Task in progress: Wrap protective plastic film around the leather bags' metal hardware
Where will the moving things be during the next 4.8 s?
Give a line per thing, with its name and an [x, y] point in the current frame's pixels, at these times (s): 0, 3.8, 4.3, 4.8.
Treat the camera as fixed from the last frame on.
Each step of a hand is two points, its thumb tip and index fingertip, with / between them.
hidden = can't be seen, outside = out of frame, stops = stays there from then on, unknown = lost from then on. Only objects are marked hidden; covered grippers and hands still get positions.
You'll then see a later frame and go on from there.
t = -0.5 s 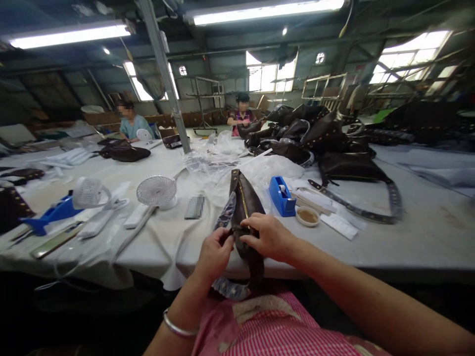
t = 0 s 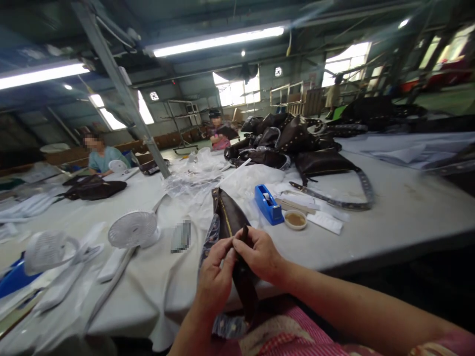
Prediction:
small piece of translucent protective film: hidden [280, 186] [277, 184] [260, 193]
right hand: [234, 242]/[235, 246] [277, 190]/[278, 186] [273, 186]/[274, 184] [260, 193]/[258, 196]

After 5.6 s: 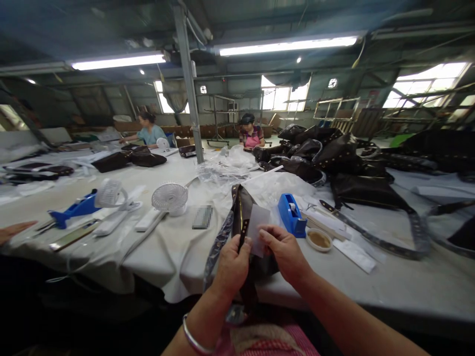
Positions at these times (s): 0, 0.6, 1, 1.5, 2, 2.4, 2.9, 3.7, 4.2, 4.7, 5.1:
dark brown leather bag with gold zipper and strap: [245, 225] [254, 227] [256, 225] [252, 224] [249, 221] [249, 226] [256, 224] [261, 220] [260, 224] stops
small piece of translucent protective film: [258, 228] [273, 214] [270, 216] [268, 218] [262, 228] [262, 227] [266, 228] [259, 241] [256, 250] stops
left hand: [251, 239]/[253, 250] [252, 237]/[257, 251] [261, 244]/[263, 256] [256, 245]/[261, 257] [258, 243]/[263, 256] [255, 255]/[257, 250] [258, 255]/[258, 246] [256, 247]/[266, 236] [250, 250]/[249, 255] [268, 250]/[249, 249] [264, 252]/[249, 257]
right hand: [261, 231]/[257, 231] [270, 220]/[274, 229] [270, 218]/[271, 231] [268, 221]/[272, 236] [264, 230]/[266, 245] [264, 234]/[262, 236] [264, 242]/[270, 253] [259, 251]/[259, 256] [261, 249]/[256, 251] [257, 258]/[254, 250] [260, 249]/[257, 256]

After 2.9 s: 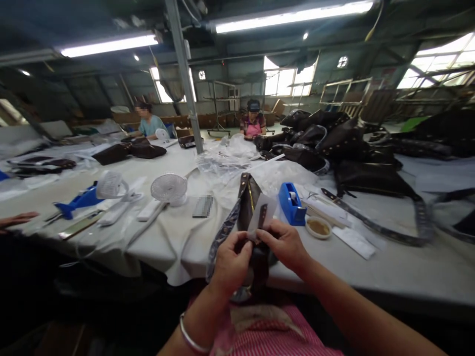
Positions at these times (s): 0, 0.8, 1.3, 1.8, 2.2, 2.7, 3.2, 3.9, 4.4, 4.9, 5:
dark brown leather bag with gold zipper and strap: [250, 213] [255, 208] [254, 213] [252, 213] [252, 213] [249, 212] [252, 214] [270, 225] [270, 220] [265, 220] [262, 217]
small piece of translucent protective film: [260, 217] [252, 230] [250, 238] [248, 239] [250, 237] [250, 237] [250, 242] [262, 237] stops
small strip of clear tape: hidden hidden hidden hidden hidden hidden hidden hidden hidden [298, 209] [287, 216]
left hand: [251, 243]/[252, 235] [248, 236]/[258, 224] [243, 238]/[243, 243] [261, 239]/[242, 238] [256, 240]/[243, 245] [248, 241]/[242, 246] [256, 239]/[246, 247] [269, 234]/[254, 248] [272, 234]/[256, 247] [267, 234]/[258, 249] [266, 236]/[260, 251]
right hand: [257, 230]/[264, 241] [253, 239]/[253, 244] [255, 237]/[250, 240] [250, 246]/[247, 239] [254, 237]/[251, 244] [255, 236]/[250, 241] [258, 246]/[252, 246] unknown

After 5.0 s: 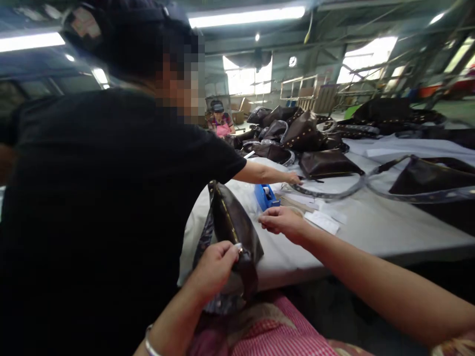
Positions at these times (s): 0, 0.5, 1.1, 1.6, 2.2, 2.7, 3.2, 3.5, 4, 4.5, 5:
dark brown leather bag with gold zipper and strap: [233, 227] [225, 233] [226, 233] [224, 228] [221, 228] [224, 234] [221, 232] [219, 230] [222, 228] [221, 232] [217, 228]
small piece of translucent protective film: [238, 247] [239, 255] [239, 257] [237, 254] [233, 252] [235, 263] [231, 264] [229, 263] [226, 259] [227, 257] [224, 252]
small strip of clear tape: [260, 219] [239, 252] [240, 256] [239, 255] hidden hidden hidden hidden hidden hidden hidden
left hand: [239, 247]/[234, 265] [238, 263]/[241, 273] [236, 260]/[237, 271] [232, 251]/[231, 269] [229, 250]/[228, 267] [231, 269]/[230, 281] [230, 273]/[231, 279] [226, 272]/[228, 280] [228, 255]/[227, 271] [226, 253]/[222, 267] [224, 250]/[215, 254]
right hand: [258, 219]/[261, 226] [240, 253]/[250, 257] [244, 259]/[246, 262] [243, 262]/[241, 253] [235, 260]/[236, 257] [239, 268]/[235, 261] [230, 261]/[218, 262] [224, 259]/[226, 268] [230, 255]/[229, 263] [238, 255]/[233, 259] [226, 254]/[230, 263]

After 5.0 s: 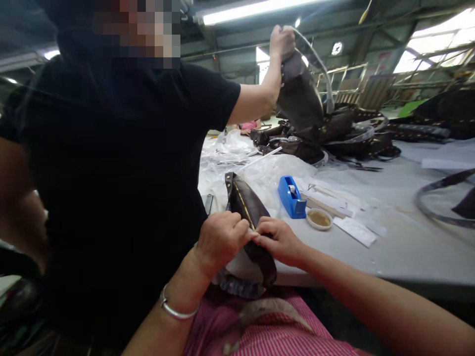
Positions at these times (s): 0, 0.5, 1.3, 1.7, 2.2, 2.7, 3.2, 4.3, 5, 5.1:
dark brown leather bag with gold zipper and strap: [248, 212] [247, 220] [258, 236] [267, 237] [244, 210] [229, 225] [237, 220] [240, 229] [236, 223] [238, 223]
small piece of translucent protective film: [252, 233] [250, 224] hidden hidden hidden hidden hidden hidden hidden hidden
left hand: [254, 231]/[244, 233] [234, 248]/[231, 244] [247, 175]/[248, 172] [225, 147]/[254, 158] [260, 248]/[259, 232] [225, 212]/[224, 196] [238, 228]/[227, 202] [208, 221]/[214, 224] [220, 220]/[221, 221] [220, 224]/[223, 228]
right hand: [254, 236]/[257, 245] [261, 236]/[259, 218] [235, 318]/[222, 262] [248, 208]/[247, 211] [247, 141]/[251, 152] [224, 175]/[219, 186] [239, 173]/[242, 183] [231, 184]/[214, 210] [227, 188]/[212, 211] [225, 188]/[213, 208]

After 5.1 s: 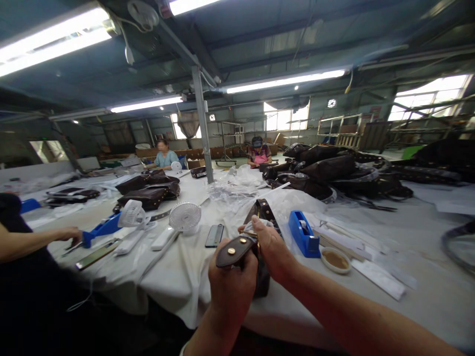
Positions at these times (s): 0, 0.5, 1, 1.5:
left hand: [245, 247]/[248, 251] [248, 275]/[253, 289] [253, 271]/[251, 284] [266, 296]/[269, 272]
right hand: [251, 216]/[239, 233] [247, 226]/[242, 237] [250, 219]/[243, 232] [258, 213]/[249, 223]

